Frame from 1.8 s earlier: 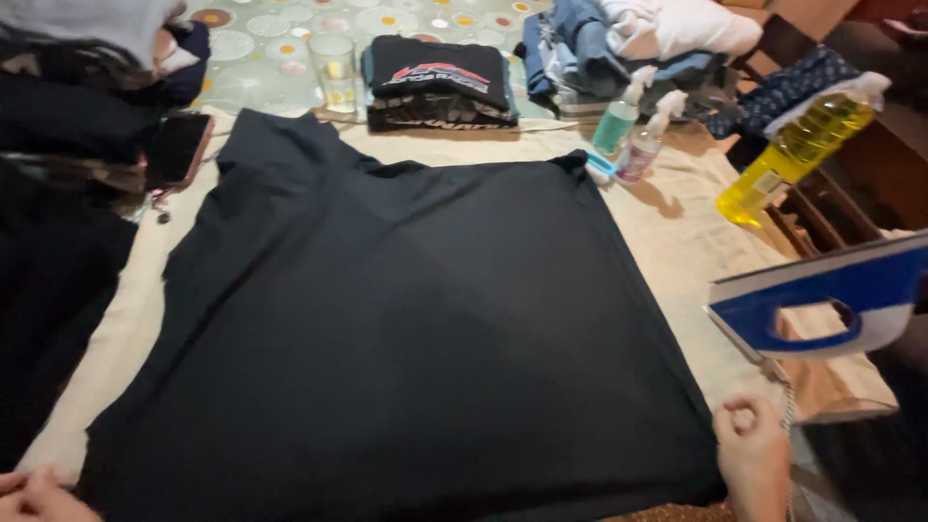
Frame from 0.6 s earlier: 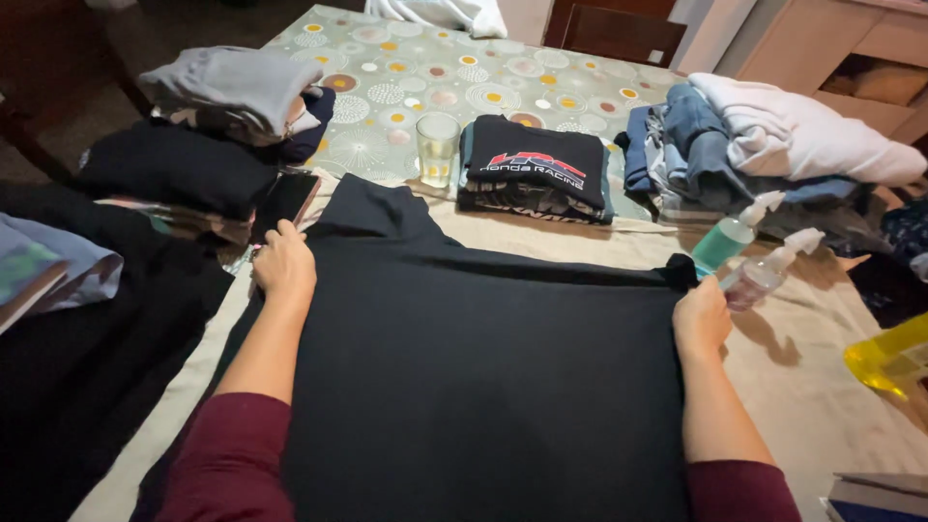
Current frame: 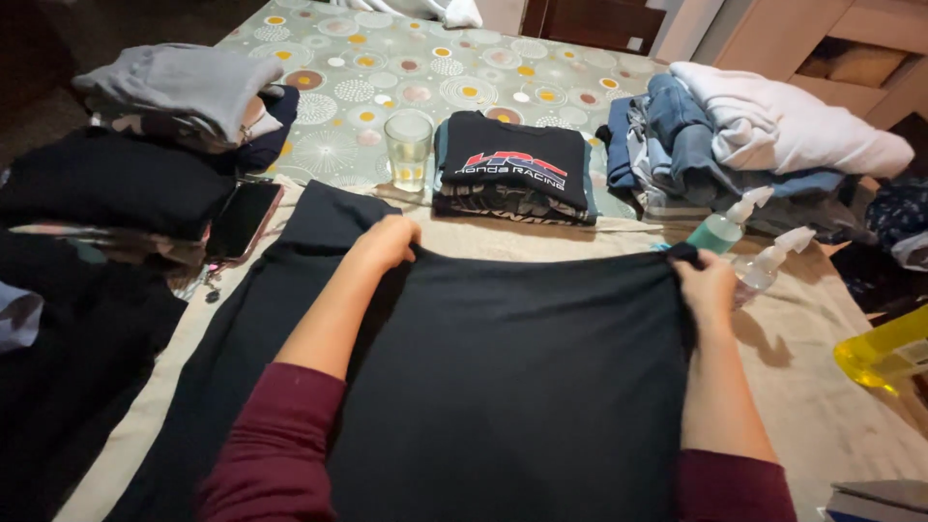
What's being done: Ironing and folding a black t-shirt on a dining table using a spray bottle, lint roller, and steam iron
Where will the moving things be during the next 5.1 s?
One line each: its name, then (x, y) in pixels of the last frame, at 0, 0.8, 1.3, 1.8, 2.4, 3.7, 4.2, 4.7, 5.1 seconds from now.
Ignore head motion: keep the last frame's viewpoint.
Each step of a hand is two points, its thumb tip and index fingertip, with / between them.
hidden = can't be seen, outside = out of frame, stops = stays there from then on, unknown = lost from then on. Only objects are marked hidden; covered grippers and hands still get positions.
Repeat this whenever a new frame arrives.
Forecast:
black t-shirt: (457, 406) (456, 404) (457, 401) (436, 403) (456, 404) (456, 400) (450, 401) (447, 417) (447, 417)
left hand: (410, 254)/(419, 243) (426, 228)/(426, 234) (437, 206)/(440, 213) (510, 428)/(517, 375) (268, 300)/(257, 274) (152, 425)/(120, 424) outside outside/(131, 521) (314, 454)/(284, 385)
right hand: (673, 259)/(683, 255) (658, 274)/(657, 258) (594, 241)/(599, 238) (576, 242)/(582, 231) (578, 411)/(605, 370) unknown

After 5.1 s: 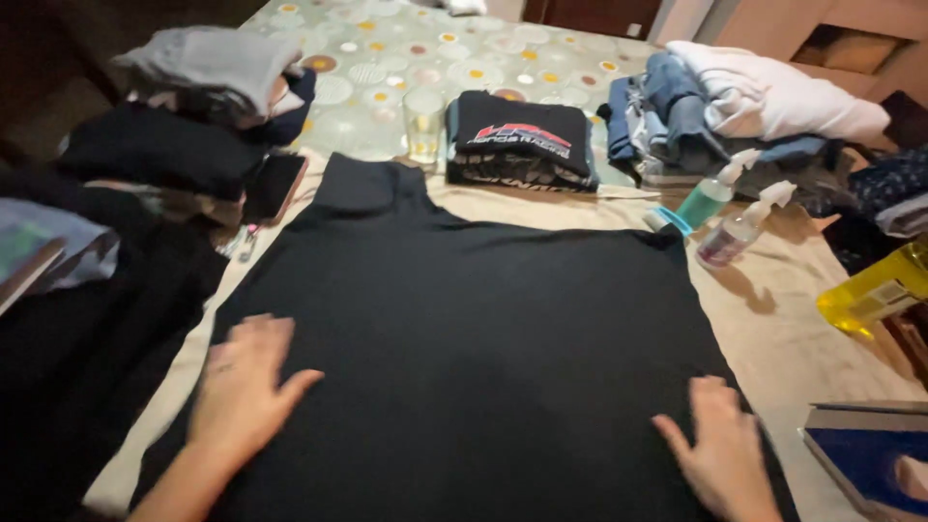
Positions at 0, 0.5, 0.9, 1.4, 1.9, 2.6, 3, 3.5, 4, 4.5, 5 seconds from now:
black t-shirt: (464, 370) (464, 370) (486, 341) (486, 322) (485, 325) (444, 310) stops
small blue lint brush: (670, 222) (670, 222) (670, 222) (670, 222) (670, 222) (655, 215) (549, 209) (508, 262) (494, 290) (621, 301) (565, 252)
left hand: (355, 389)/(325, 328) (388, 280)/(376, 252) (448, 216)/(453, 213) (450, 190)/(444, 188) (451, 203)/(449, 197) (492, 236)/(502, 225) (492, 248)/(499, 227) (481, 305)/(488, 232) (478, 304)/(488, 230) (487, 300)/(493, 233) (556, 286)/(555, 227)
right hand: (627, 420)/(654, 375) (625, 297)/(646, 278) (654, 241)/(670, 242) (692, 230)/(709, 218) (649, 249)/(677, 233) (652, 223)/(671, 208) (550, 214)/(560, 205) (517, 276)/(521, 269) (514, 276)/(518, 269) (622, 312)/(632, 309) (571, 266)/(577, 254)

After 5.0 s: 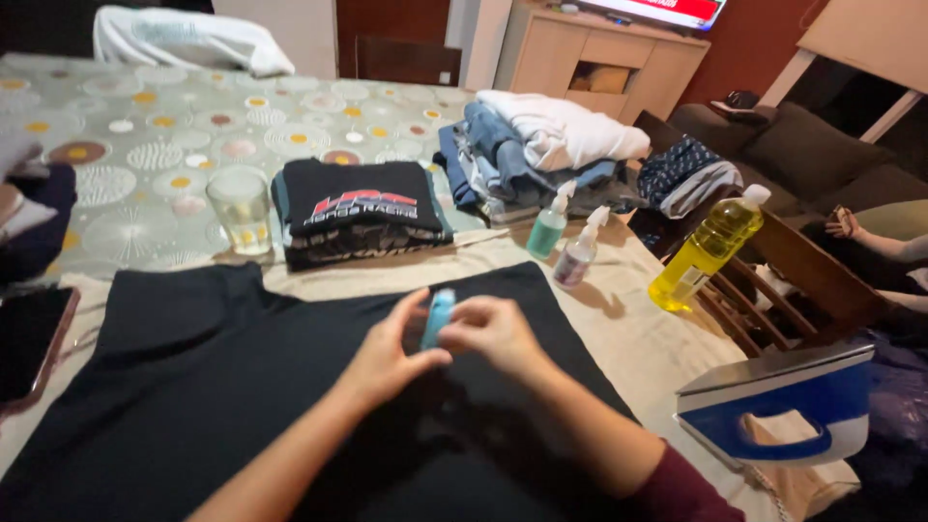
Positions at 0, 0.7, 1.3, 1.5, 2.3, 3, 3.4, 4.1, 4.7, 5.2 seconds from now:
small blue lint brush: (436, 319) (365, 323) (359, 319) (358, 322) (359, 321) (379, 333) (390, 325) (412, 287) (335, 330) (333, 411)
clear spray bottle with pink label: (577, 257) (544, 259) (434, 373) (432, 372) (438, 381) (599, 268) stops
left hand: (437, 357)/(419, 295) (362, 302)/(367, 292) (356, 294)/(366, 294) (357, 294)/(368, 293) (356, 295)/(369, 296) (372, 302)/(378, 302) (387, 312)/(392, 294) (291, 338)/(299, 323) (267, 345)/(278, 318) (270, 342)/(281, 316)
right hand: (446, 332)/(449, 317) (538, 215)/(545, 211) (379, 307)/(383, 342) (375, 305)/(379, 338) (368, 324)/(381, 352) (602, 216)/(628, 219) (466, 260)/(475, 240) (395, 312)/(401, 290) (340, 338)/(349, 336) (364, 366)/(369, 360)

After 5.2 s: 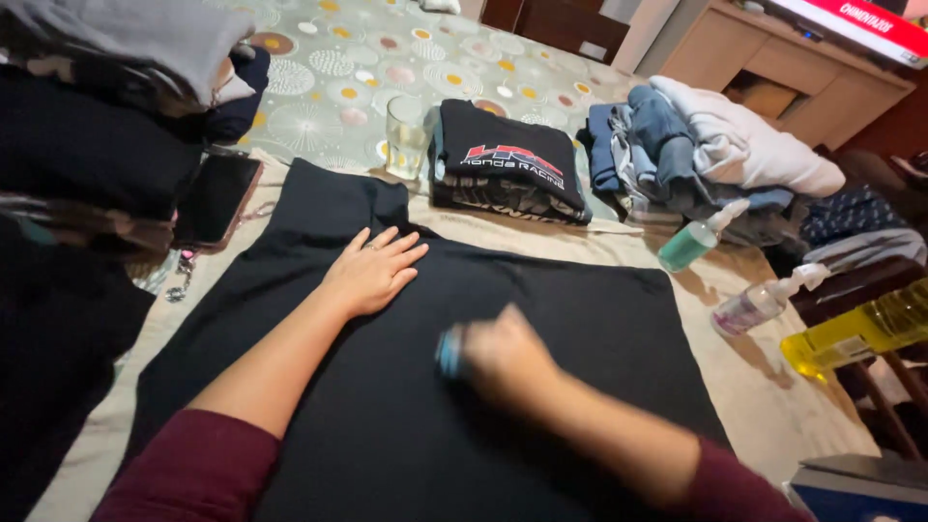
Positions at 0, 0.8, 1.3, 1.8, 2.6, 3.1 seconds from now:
small blue lint brush: (452, 352) (585, 298) (500, 352) (564, 267) (324, 334) (315, 357)
left hand: (415, 270)/(426, 249) (418, 267)/(429, 246) (416, 266)/(428, 245) (413, 265)/(425, 245) (235, 343)/(244, 302) (236, 340)/(244, 296)
right hand: (490, 321)/(495, 317) (573, 311)/(576, 308) (535, 314)/(526, 299) (567, 283)/(560, 268) (316, 360)/(300, 369) (309, 389)/(298, 383)

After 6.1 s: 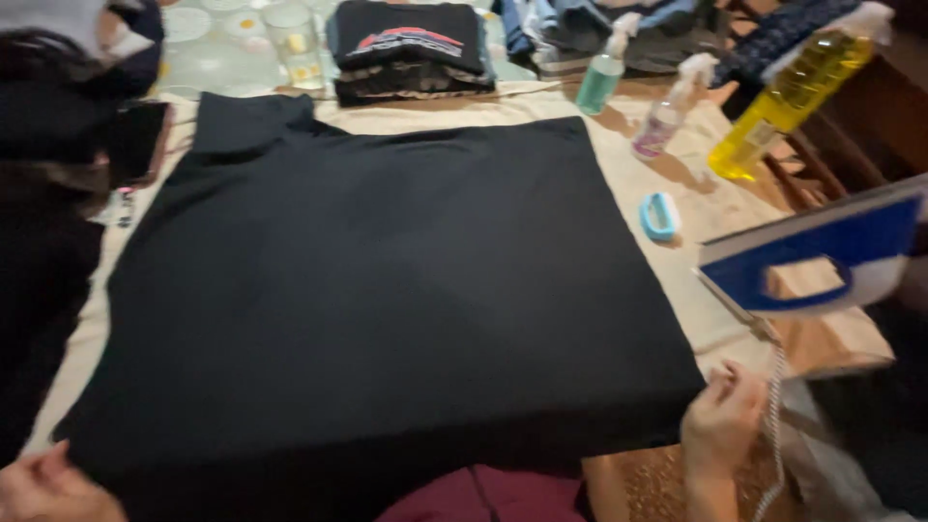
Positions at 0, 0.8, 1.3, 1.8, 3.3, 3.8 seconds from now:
black t-shirt: (384, 276) (356, 279) stops
blue and white steam iron: (815, 261) (431, 335) (407, 141) (329, 220) (170, 198) (372, 360)
left hand: (29, 432)/(31, 449) (193, 370)/(149, 333) (188, 369)/(149, 331) (184, 206)/(158, 200) (148, 181)/(139, 187) (342, 240)/(341, 206)
right hand: (727, 374)/(736, 366) (457, 342)/(446, 296) (403, 134)/(425, 123) (352, 221)/(350, 193) (158, 182)/(201, 160) (429, 386)/(399, 363)

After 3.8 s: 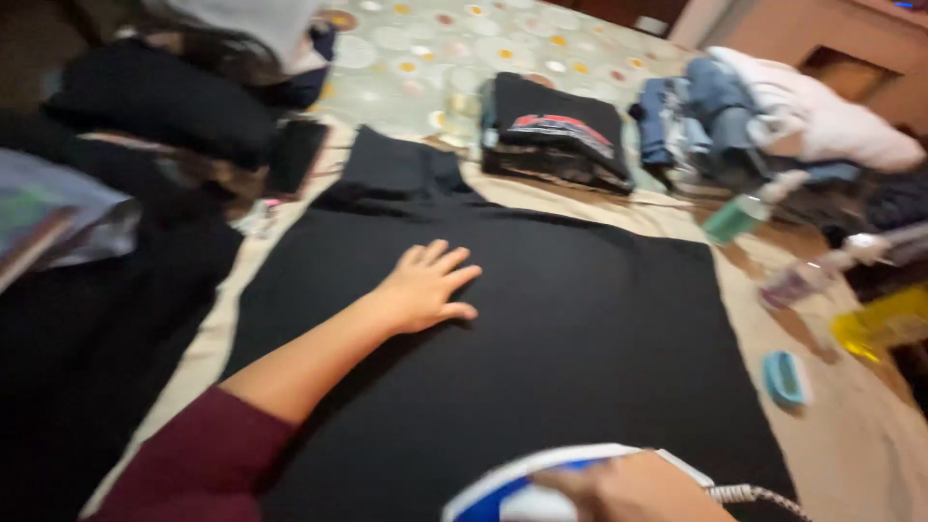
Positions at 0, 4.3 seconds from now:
blue and white steam iron: (558, 493) outside
left hand: (474, 307)/(477, 271) (254, 331)/(246, 319)
right hand: (569, 516)/(531, 473) (823, 446)/(800, 446)

